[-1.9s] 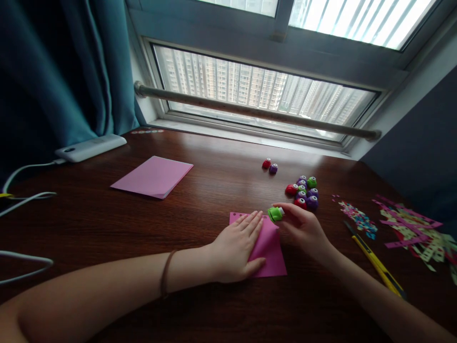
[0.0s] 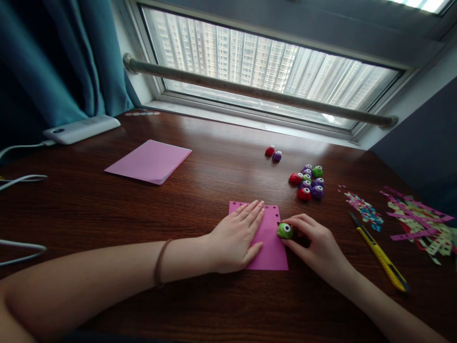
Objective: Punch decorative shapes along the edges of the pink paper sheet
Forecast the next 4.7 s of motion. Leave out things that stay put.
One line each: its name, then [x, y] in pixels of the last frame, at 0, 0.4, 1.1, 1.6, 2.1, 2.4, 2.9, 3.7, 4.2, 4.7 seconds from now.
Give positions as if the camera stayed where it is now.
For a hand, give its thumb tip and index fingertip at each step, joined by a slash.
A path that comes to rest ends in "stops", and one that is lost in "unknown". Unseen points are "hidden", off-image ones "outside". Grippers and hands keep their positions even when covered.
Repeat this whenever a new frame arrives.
green monster-shaped craft punch: [285, 231] [282, 232] [285, 235] [288, 235] [286, 235] [287, 235] [288, 233] [282, 230] [299, 208] [301, 205]
left hand: [262, 246]/[267, 212] [262, 245]/[268, 211] [270, 251]/[290, 226] [266, 260]/[290, 234] [271, 266]/[290, 229] [270, 262]/[291, 233] [268, 263]/[290, 233] [265, 249]/[273, 209] stops
right hand: [287, 239]/[282, 227] [286, 239]/[280, 226] [300, 245]/[290, 227] [304, 246]/[290, 231] [300, 251]/[283, 246] [302, 253]/[287, 251] [300, 251]/[287, 253] [288, 241]/[284, 216] [298, 213]/[302, 197] [308, 200]/[300, 201]

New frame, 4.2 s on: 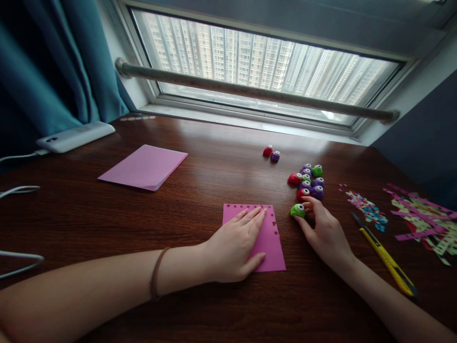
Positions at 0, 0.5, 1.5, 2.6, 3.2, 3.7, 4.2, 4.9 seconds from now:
purple monster-shaped craft punch: [275, 156] [275, 156] [275, 156] [275, 156] [275, 156] [275, 156] [272, 158] [296, 225]
right hand: [298, 216]/[302, 199] [307, 202]/[300, 203] [287, 238]/[279, 234] [296, 221]/[297, 222] [355, 189]/[354, 190] [277, 159]/[286, 162] [272, 154]/[276, 157] [299, 222]/[291, 211]

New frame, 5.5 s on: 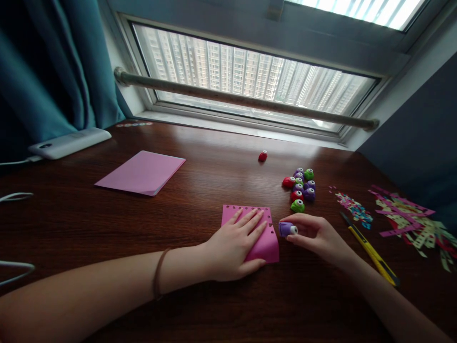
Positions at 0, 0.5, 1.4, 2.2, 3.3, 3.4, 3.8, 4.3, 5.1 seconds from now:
purple monster-shaped craft punch: [288, 230] [285, 228] [282, 233] [273, 238] stops
left hand: [264, 266]/[271, 221] [264, 263]/[270, 219] [263, 264]/[267, 219] [262, 261]/[267, 221] [262, 262]/[268, 221] [264, 262]/[271, 222] [267, 264]/[281, 229] [264, 258]/[283, 237] [261, 250]/[276, 221]
right hand: [288, 239]/[281, 224] [285, 234]/[282, 225] [281, 238]/[280, 235] [280, 246]/[273, 237] [281, 248]/[273, 238] [280, 249]/[272, 236] [277, 232]/[276, 212] [275, 232]/[273, 213] [279, 231]/[278, 212]

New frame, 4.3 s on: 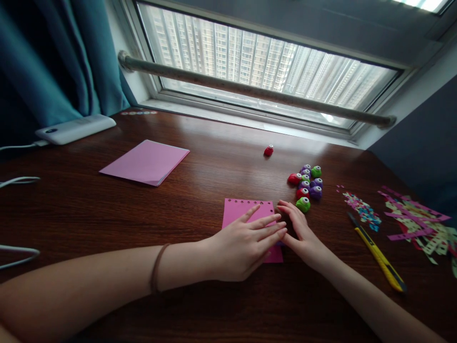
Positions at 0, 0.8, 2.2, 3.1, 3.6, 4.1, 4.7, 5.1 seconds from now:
purple monster-shaped craft punch: [279, 238] [279, 236] [293, 207] [293, 207] [293, 207] [293, 207] [292, 194] hidden
left hand: [267, 255]/[288, 235] [264, 247]/[281, 218] unknown
right hand: [279, 229]/[278, 209] [283, 228]/[283, 209] [284, 236]/[281, 236] [352, 197]/[349, 198] [358, 198]/[355, 197] [294, 219]/[286, 211] [288, 217]/[281, 199] [281, 186]/[277, 177]

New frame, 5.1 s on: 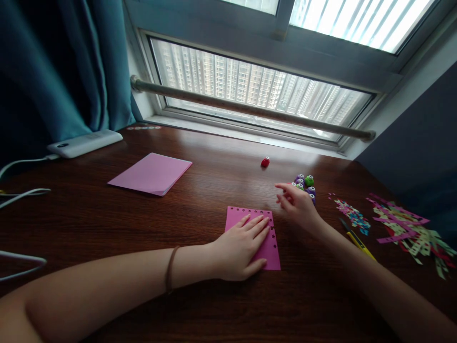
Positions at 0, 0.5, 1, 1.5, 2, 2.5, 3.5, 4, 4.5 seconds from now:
red monster-shaped craft punch: [265, 162] [274, 182] [286, 207] [289, 240] [287, 245] [286, 243] [283, 248] [278, 250] [277, 250]
right hand: [278, 194]/[274, 186] [257, 159]/[262, 159] [282, 214]/[282, 201] [289, 248]/[284, 238] [288, 254]/[284, 245] [285, 252]/[285, 242] [284, 259]/[281, 247] [283, 257]/[274, 243] [280, 254]/[276, 232]

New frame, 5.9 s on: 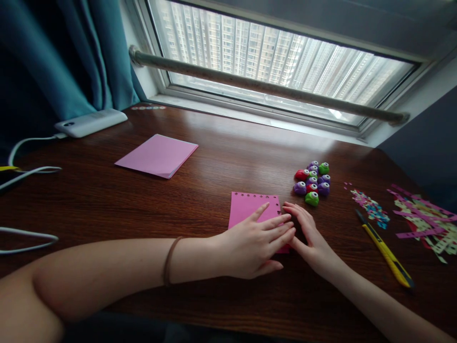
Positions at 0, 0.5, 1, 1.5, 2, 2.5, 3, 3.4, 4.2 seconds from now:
red monster-shaped craft punch: [285, 247] [285, 247] [285, 247] [286, 242] [284, 240] [286, 238] [289, 236] [290, 235] [295, 231]
left hand: [285, 267]/[298, 233] [286, 271]/[296, 233] [283, 271]/[294, 233] [283, 265]/[297, 230] [276, 246]/[288, 218] [274, 246]/[283, 224] stops
right hand: [287, 231]/[285, 209] [285, 230]/[283, 206] [285, 230]/[282, 208] [287, 231]/[284, 208] [287, 235]/[291, 206] [287, 247]/[278, 221] [290, 244]/[281, 220] [290, 244]/[281, 223] [294, 239]/[284, 218]

